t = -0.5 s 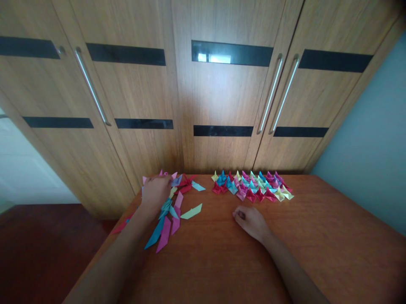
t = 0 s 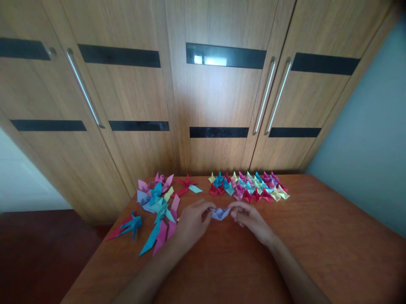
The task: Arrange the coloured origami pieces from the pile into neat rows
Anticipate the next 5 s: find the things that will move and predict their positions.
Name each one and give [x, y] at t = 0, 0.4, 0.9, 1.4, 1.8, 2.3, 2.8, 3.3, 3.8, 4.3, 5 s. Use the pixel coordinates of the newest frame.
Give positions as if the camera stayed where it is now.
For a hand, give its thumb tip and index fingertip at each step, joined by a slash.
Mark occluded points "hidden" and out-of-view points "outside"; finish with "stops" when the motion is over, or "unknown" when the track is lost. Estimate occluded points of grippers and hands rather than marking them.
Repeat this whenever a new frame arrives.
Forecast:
lavender origami boat: [220, 214] [222, 224] [223, 219] [230, 196] [229, 194] [228, 197] stops
pale blue origami boat: [156, 204] [156, 204] [156, 204] [156, 204] [156, 204] [156, 204] [156, 204] [156, 204] [156, 204] [153, 203] [190, 202]
left hand: [209, 213]/[217, 210] [216, 226]/[220, 222] [219, 224]/[222, 224] [228, 202]/[231, 202] [230, 202]/[232, 201] [227, 209]/[231, 205] [179, 216]/[185, 211] [142, 221]/[145, 215] [152, 210]/[153, 206] [158, 210]/[161, 206] [181, 211]/[184, 209]
right hand: [231, 215]/[228, 211] [227, 221]/[227, 223] [237, 211]/[235, 213] [239, 211]/[238, 212] [239, 211]/[237, 212] [238, 211]/[237, 213] [238, 213]/[237, 215] [238, 213]/[237, 215] [239, 213]/[237, 215] [239, 213]/[237, 215] [230, 211]/[229, 216]

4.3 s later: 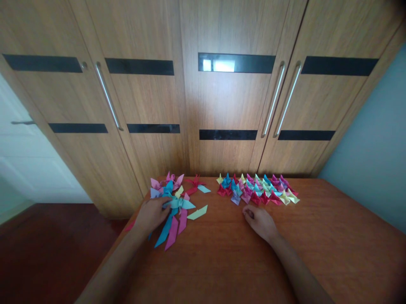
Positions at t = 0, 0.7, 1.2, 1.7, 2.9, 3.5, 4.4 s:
pale blue origami boat: [166, 199] [201, 200] [230, 218] [228, 206] [228, 197] stops
pale blue origami crane: [180, 203] [180, 203] [180, 203] [180, 203] [180, 203] [180, 203] [190, 202]
left hand: [171, 205]/[174, 202] [193, 207]/[195, 206] [222, 218]/[224, 217] [221, 209]/[225, 210] [226, 201]/[226, 203] [228, 201]/[230, 203] [190, 197]/[191, 191]
right hand: [247, 213]/[245, 215] [238, 211]/[237, 215] [235, 214]/[235, 217] [240, 211]/[237, 211] [240, 215]/[237, 216] stops

